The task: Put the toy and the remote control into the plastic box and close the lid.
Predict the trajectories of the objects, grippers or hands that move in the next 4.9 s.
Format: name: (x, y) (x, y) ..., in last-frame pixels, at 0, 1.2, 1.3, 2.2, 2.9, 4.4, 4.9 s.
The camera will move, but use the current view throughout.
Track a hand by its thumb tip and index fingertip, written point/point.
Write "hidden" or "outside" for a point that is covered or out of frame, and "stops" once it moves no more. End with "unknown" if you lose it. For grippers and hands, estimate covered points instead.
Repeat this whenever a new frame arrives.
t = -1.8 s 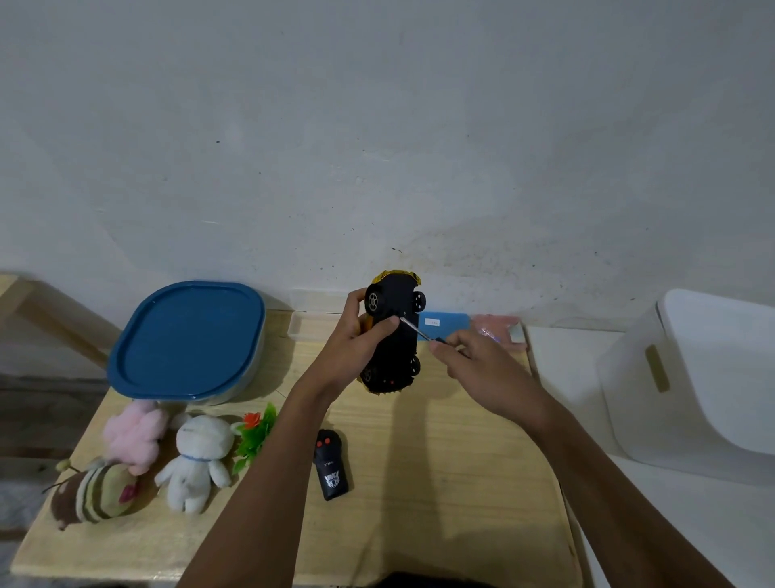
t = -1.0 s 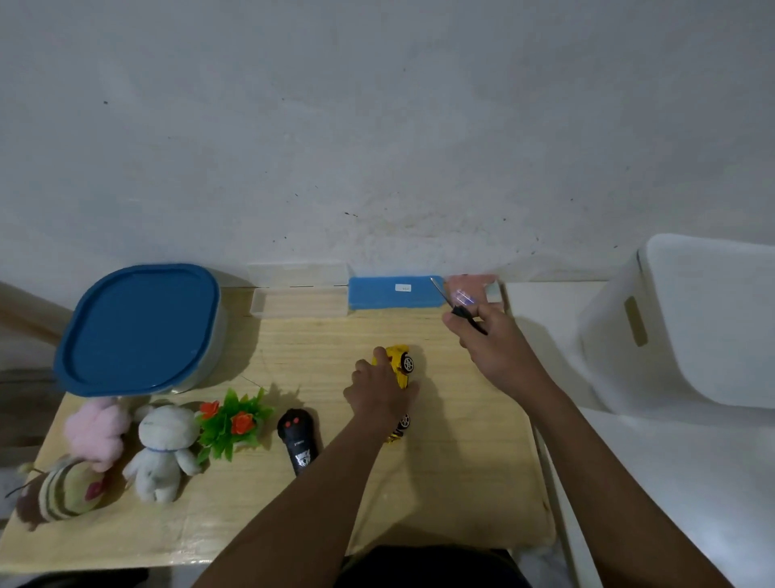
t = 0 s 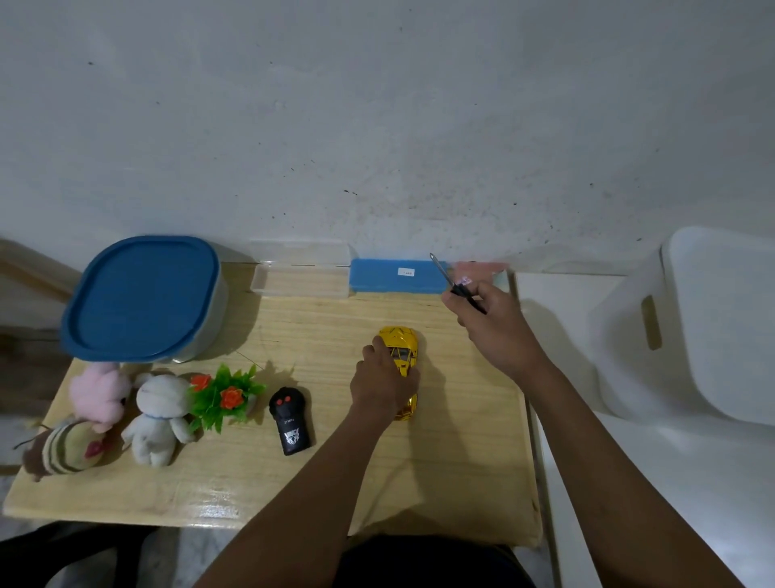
yellow toy car: (401, 370) (378, 378) stops
black-handled screwdriver: (458, 287) (292, 279) (289, 277) (294, 277) (294, 277) (294, 277) hidden
slim clear plastic case: (302, 273) (315, 276) (315, 277) (311, 283) (305, 274) (224, 276) hidden
blue box lid: (143, 297) (143, 297) (143, 297) (143, 297) (143, 297) (117, 288) (124, 248)
left hand: (416, 365)/(376, 337) (256, 284)/(265, 290) (257, 284)/(266, 290) (253, 281)/(265, 289) (255, 272)/(267, 282) (49, 329)/(84, 339) (59, 326)/(82, 326)
right hand: (445, 290)/(445, 299) (306, 283)/(311, 281) (304, 279)/(305, 270) (317, 314)/(308, 287) (313, 291)/(304, 271) (137, 346)/(128, 316) (171, 278)/(140, 255)

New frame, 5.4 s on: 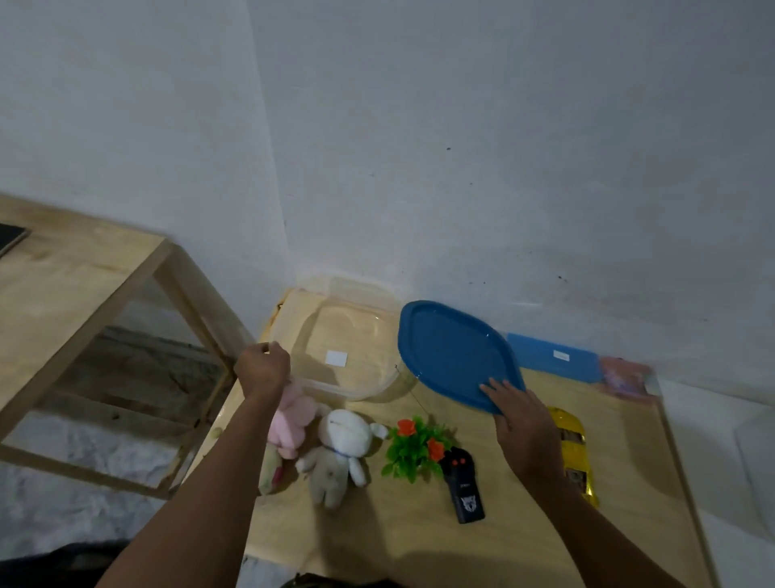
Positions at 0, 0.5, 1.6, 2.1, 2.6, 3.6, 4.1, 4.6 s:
blue box lid: (459, 355) (462, 376) stops
pink plush toy: (292, 419) (292, 419) (295, 412) (289, 409) (293, 408) (280, 428) (260, 374) (330, 360)
striped bee plush toy: (271, 468) (271, 468) (230, 466) (233, 456) (229, 460) (243, 452) (215, 395) (305, 361)
white plush toy: (338, 453) (338, 453) (338, 453) (338, 453) (329, 481) (330, 469) (344, 407) (355, 355)
small artificial plant with orange flowers: (419, 449) (419, 449) (415, 445) (385, 452) (338, 443) (341, 446) (378, 399) (358, 310)
left hand: (274, 342)/(283, 356) (268, 345)/(268, 351) (322, 419)/(273, 396) (322, 409)/(265, 408) (308, 416)/(264, 393) (276, 456)/(259, 439) (249, 393)/(226, 380) (314, 314)/(315, 306)
right hand: (502, 420)/(486, 387) (490, 441)/(493, 387) (421, 479)/(446, 438) (389, 478)/(403, 435) (322, 476)/(338, 432) (331, 484)/(358, 428) (353, 441)/(375, 391) (342, 338)/(366, 329)

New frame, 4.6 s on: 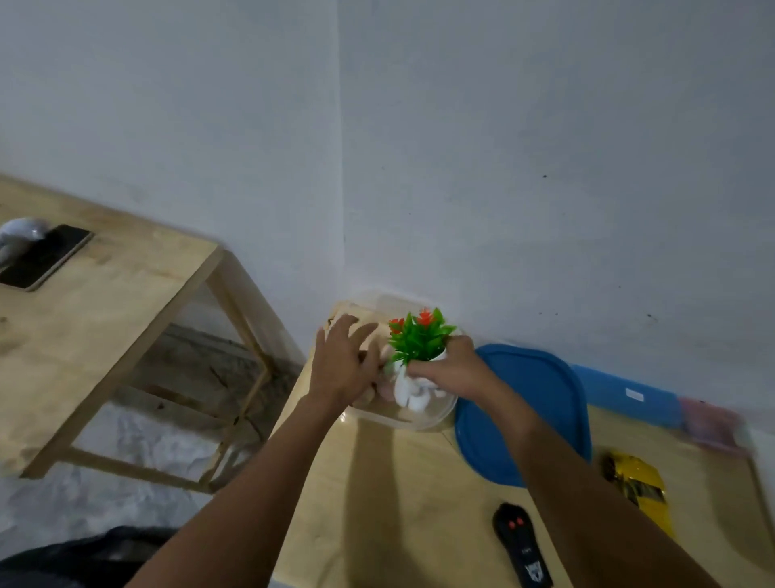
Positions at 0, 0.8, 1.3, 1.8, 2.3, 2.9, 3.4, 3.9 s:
black remote control: (522, 544) (522, 544) (522, 544) (523, 555) (511, 511) (443, 313) (420, 316) (420, 320)
pink plush toy: (381, 382) (393, 347) stops
striped bee plush toy: (361, 388) (356, 369) stops
white plush toy: (412, 383) (413, 352) stops
small artificial plant with orange flowers: (420, 338) (395, 388) (395, 390) (403, 394) stops
left hand: (374, 340)/(372, 327) (329, 356)/(326, 324) (330, 354)/(329, 326) (331, 357)/(333, 326) (331, 354)/(330, 327) (329, 355)/(326, 322) (335, 335)/(301, 313) (334, 330)/(328, 334)
right hand: (404, 370)/(423, 355) (411, 397)/(416, 376) (416, 400)/(414, 382) (479, 513)/(515, 480) (485, 494)/(497, 467) (435, 324)/(438, 297) (418, 321)/(414, 318) (423, 326)/(425, 327)

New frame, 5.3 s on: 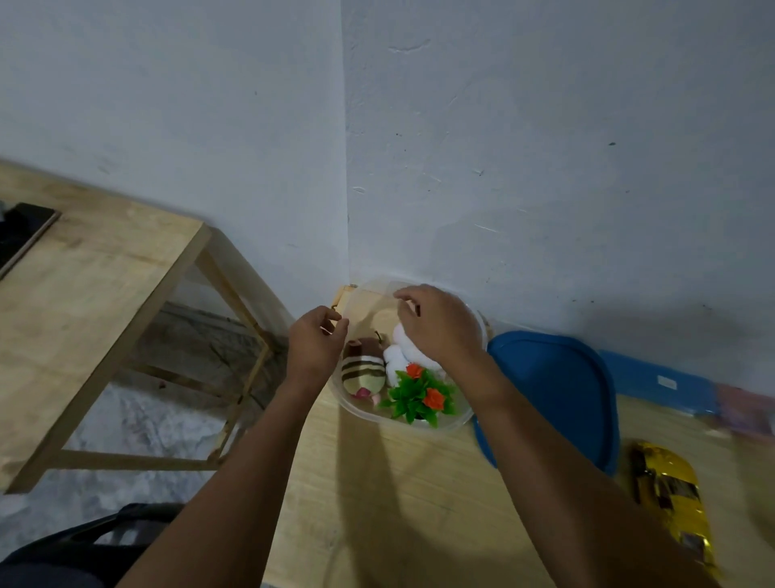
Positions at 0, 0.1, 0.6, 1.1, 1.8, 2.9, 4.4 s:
blue box lid: (551, 400) (551, 400) (540, 406) (533, 410) (447, 355) (410, 352) (411, 356)
left hand: (344, 317)/(341, 320) (343, 316)/(342, 310) (341, 320)/(340, 314) (341, 319)/(340, 313) (341, 299)/(354, 319) (354, 312)/(353, 305) (360, 311)/(364, 280)
right hand: (403, 300)/(396, 292) (453, 316)/(451, 305) (581, 423)/(622, 405) (601, 412)/(612, 406) (532, 356)/(516, 357) (479, 347)/(494, 326) (480, 357)/(491, 324)

